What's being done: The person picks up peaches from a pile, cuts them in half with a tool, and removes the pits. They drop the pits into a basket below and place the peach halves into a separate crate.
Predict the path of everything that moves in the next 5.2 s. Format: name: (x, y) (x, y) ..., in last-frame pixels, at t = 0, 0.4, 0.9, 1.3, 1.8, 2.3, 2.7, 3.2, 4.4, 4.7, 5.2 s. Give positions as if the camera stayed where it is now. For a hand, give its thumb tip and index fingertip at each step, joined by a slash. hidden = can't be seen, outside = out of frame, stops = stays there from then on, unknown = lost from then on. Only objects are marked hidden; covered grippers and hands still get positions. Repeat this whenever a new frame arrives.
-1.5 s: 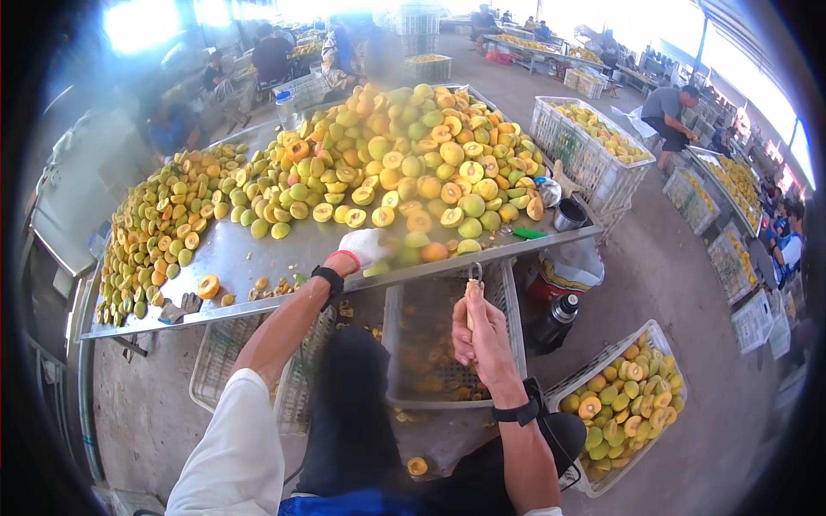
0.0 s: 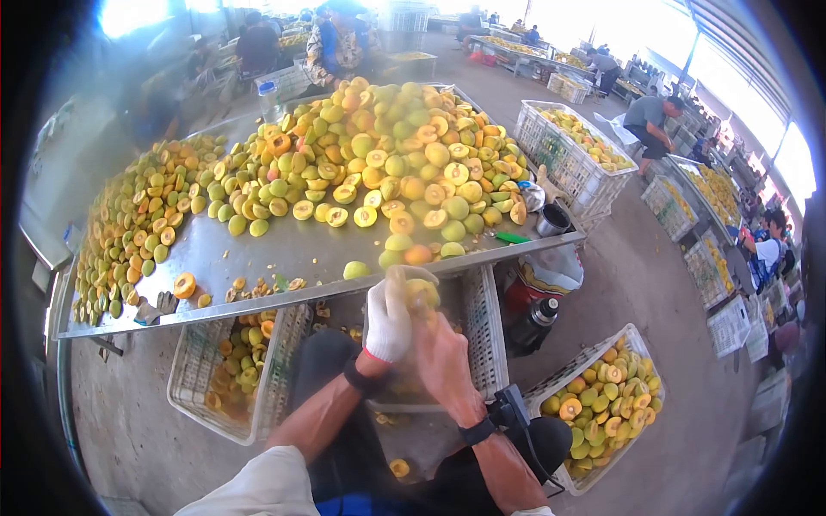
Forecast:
wooden-handled loop pitting tool: hidden hidden (430, 347) (437, 346) (436, 348) (432, 342) (432, 346) (428, 350) (427, 339) (432, 340) (480, 337)
green-yellow peach half: (421, 295) (419, 309) (430, 323) (440, 326) (433, 328) (431, 320) (429, 324) (433, 328) (427, 318) (434, 315) (301, 283)
left hand: (393, 266)/(427, 282) (405, 282)/(427, 305) (426, 296)/(442, 318) (441, 298)/(458, 319) (439, 296)/(450, 325) (418, 292)/(444, 309) (411, 294)/(434, 316) (431, 292)/(449, 322) (415, 284)/(443, 310) (420, 281)/(448, 301) (289, 255)/(302, 252)
right hand: (415, 324)/(425, 327) (407, 344)/(411, 337) (421, 354)/(419, 346) (431, 354)/(428, 352) (429, 355)/(427, 357) (426, 351)/(424, 349) (419, 351)/(416, 355) (417, 362)/(414, 375) (422, 343)/(415, 360) (425, 348)/(423, 351) (469, 347)/(489, 352)

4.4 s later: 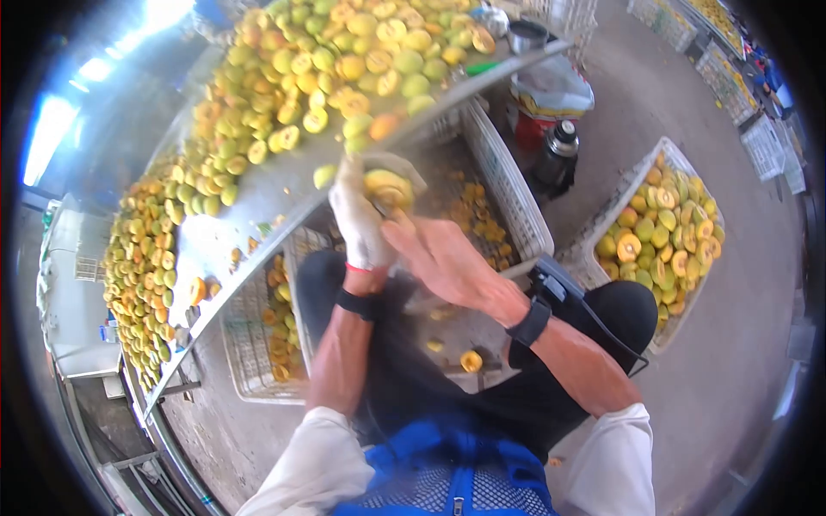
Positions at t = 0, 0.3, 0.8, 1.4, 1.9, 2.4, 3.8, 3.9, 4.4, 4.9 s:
wooden-handled loop pitting tool: (398, 217) (405, 215) (464, 188) (468, 217) (489, 214) (526, 199) (365, 161) (380, 149) (417, 130) (399, 143)
green-yellow peach half: (387, 190) (395, 183) (242, 226) hidden hidden hidden hidden hidden hidden hidden
left hand: (343, 157)/(400, 171) (347, 150)/(403, 158) (203, 209)/(226, 195) (458, 330)/(461, 325) (495, 350)/(497, 350) (481, 361)/(483, 356) (217, 225)/(216, 209) (248, 158)/(249, 145) (305, 65)/(298, 57) (313, 85)/(302, 77)
right hand: (388, 225)/(398, 248) (394, 229)/(404, 233) (454, 205)/(486, 203) (463, 232)/(484, 226) (485, 226)/(505, 229) (544, 163)/(489, 183) (364, 178)/(382, 164) (382, 165)/(396, 149) (421, 141)/(436, 134) (404, 157)/(421, 150)

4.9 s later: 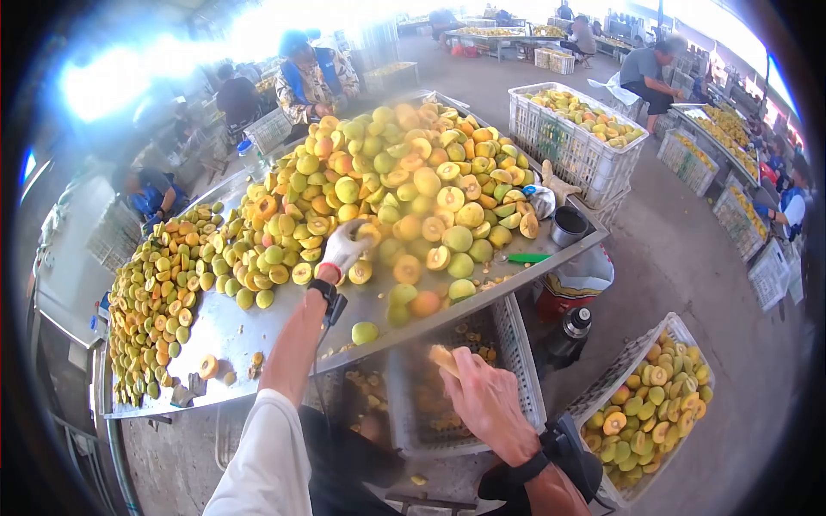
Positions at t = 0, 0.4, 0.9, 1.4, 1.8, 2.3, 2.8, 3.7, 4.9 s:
wooden-handled loop pitting tool: (444, 359) (437, 362) (424, 345) (425, 339) (419, 336) (420, 336) (422, 338) (430, 361) (432, 378)
yellow-orange peach half: (368, 235) (376, 282) (405, 313) (397, 322) (390, 316) (411, 316) (407, 314) (420, 337) (425, 357)
left hand: (371, 239)/(362, 222) (383, 296)/(378, 266) (407, 312)/(410, 296) (376, 307)/(406, 294) (361, 294)/(399, 296) (379, 295)/(411, 290) (378, 291)/(409, 283) (396, 305)/(434, 323) (397, 319)/(442, 343)
right hand: (446, 373)/(460, 368) (435, 377)/(449, 370) (417, 358)/(431, 361) (412, 351)/(429, 354) (401, 353)/(420, 347) (416, 346)/(425, 333) (416, 350)/(429, 323) (420, 373)/(421, 385) (421, 385)/(423, 382)

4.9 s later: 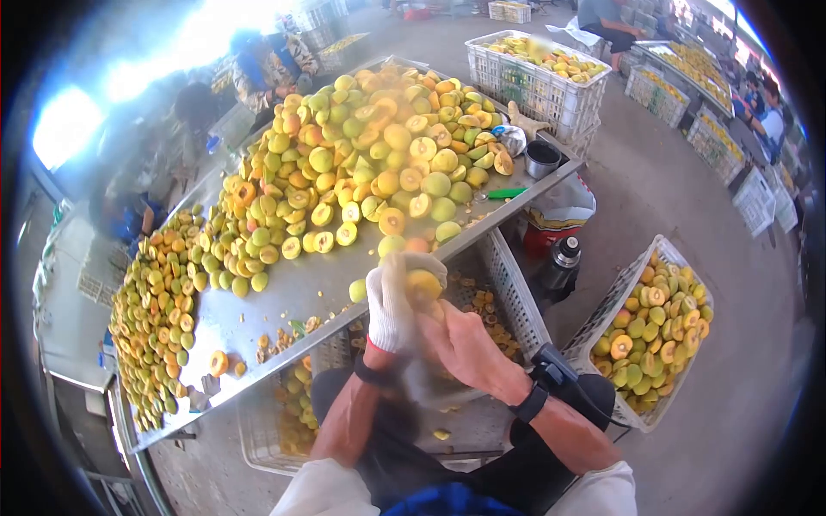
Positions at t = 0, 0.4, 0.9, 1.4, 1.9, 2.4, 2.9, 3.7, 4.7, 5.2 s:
wooden-handled loop pitting tool: (434, 311) (428, 314) (420, 302) (458, 337) (493, 379) (498, 369) (488, 358) (500, 360) (457, 306) (435, 308)
yellow-orange peach half: (422, 286) (424, 294) (425, 275) (249, 376) hidden hidden hidden hidden hidden hidden
large orange peach half: hidden hidden hidden hidden hidden hidden hidden (337, 194) (433, 291) (420, 289)
left hand: (389, 251)/(436, 271) (406, 255)/(439, 279) (384, 238)/(438, 257) (237, 360)/(251, 361) (332, 263)/(333, 262) (354, 213)/(351, 214) (337, 193)/(333, 193) (341, 196)/(329, 186) (406, 272)/(438, 266) (376, 271)/(422, 265)
right hand: (424, 318)/(425, 317) (423, 326)/(424, 330) (416, 323)/(429, 331) (451, 348)/(472, 346) (491, 383)/(500, 377) (493, 377)/(505, 372) (491, 373)/(498, 363) (501, 373)/(506, 364) (450, 319)/(468, 309) (429, 322)/(446, 316)

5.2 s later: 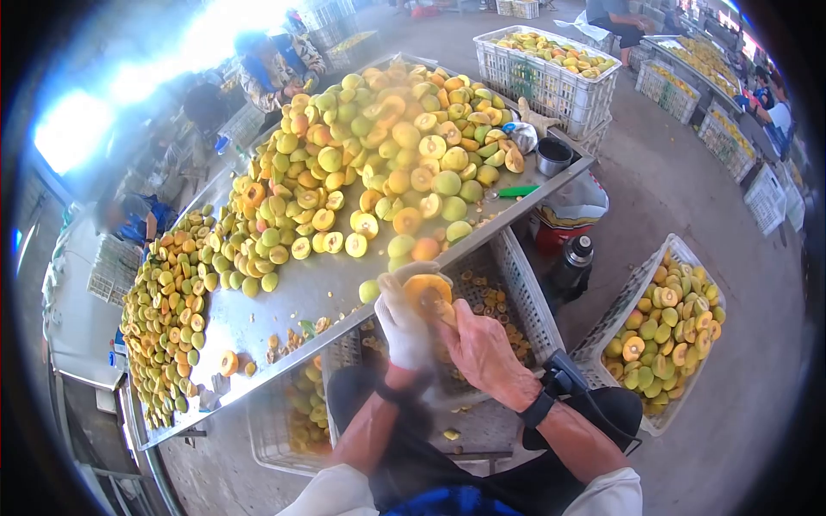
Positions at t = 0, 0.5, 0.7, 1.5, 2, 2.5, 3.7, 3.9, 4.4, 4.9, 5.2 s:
wooden-handled loop pitting tool: (444, 311) (442, 323) (443, 326) (470, 315) (497, 277) (493, 269) (455, 291) (449, 294) (446, 303) stops
large orange peach half: (427, 293) (428, 306) (432, 309) (334, 319) hidden hidden hidden hidden hidden hidden hidden
yellow-green peach half: hidden hidden hidden hidden hidden (356, 229) (435, 272) (434, 272) (435, 286) (437, 291) (430, 297)
left hand: (383, 275)/(430, 268) (390, 272)/(441, 291) (404, 270)/(445, 296) (290, 290)/(342, 289) (259, 338)/(263, 335) (350, 229)/(345, 224) (404, 249)/(444, 248) (401, 254)/(439, 253) (395, 255)/(445, 266) (417, 262)/(447, 283) (427, 274)/(439, 287)
right hand: (438, 325)/(454, 320) (432, 338)/(438, 341) (434, 336)/(444, 340) (472, 305)/(470, 357) (497, 274)/(496, 320) (490, 280)/(494, 316) (449, 299)/(464, 298) (443, 304)/(455, 301) (437, 317)/(448, 312) (448, 324)/(449, 314) (445, 328)/(445, 319)

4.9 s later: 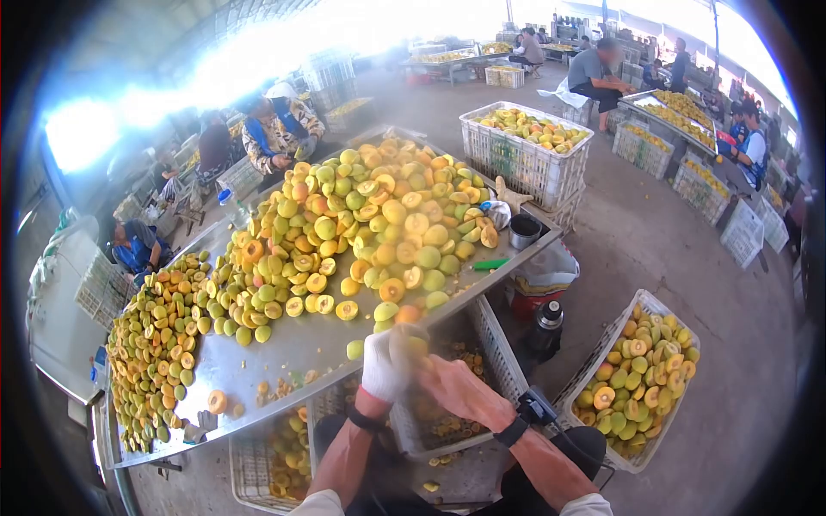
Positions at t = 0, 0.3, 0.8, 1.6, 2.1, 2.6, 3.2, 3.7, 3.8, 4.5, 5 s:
wooden-handled loop pitting tool: (422, 359) (421, 360) (421, 362) (423, 356) (420, 353) (421, 352) (456, 341) (460, 341) (454, 342) (458, 339) (441, 346)
yellow-green peach half: (414, 346) (409, 351) (419, 343) (423, 342) (417, 339) (416, 334) (345, 357) hidden hidden hidden hidden
golden peach half: hidden hidden hidden hidden hidden hidden hidden hidden hidden (355, 275) (415, 329)
left hand: (399, 322)/(423, 340) (407, 332)/(417, 344) (389, 326)/(425, 331) (398, 316)/(426, 328) (388, 308)/(426, 325) (391, 307)/(422, 311) (338, 335)/(350, 332) (254, 406)/(249, 401) (270, 378)/(268, 374) (361, 277)/(352, 267) (410, 328)/(426, 321)
right hand: (423, 374)/(425, 367) (422, 378)/(422, 372) (418, 363)/(435, 392) (423, 360)/(438, 391) (416, 366)/(420, 373) (417, 362)/(422, 356) (446, 351)/(468, 351) (459, 351)/(463, 347) (450, 354)/(465, 353) (453, 349)/(474, 347) (438, 358)/(454, 355)

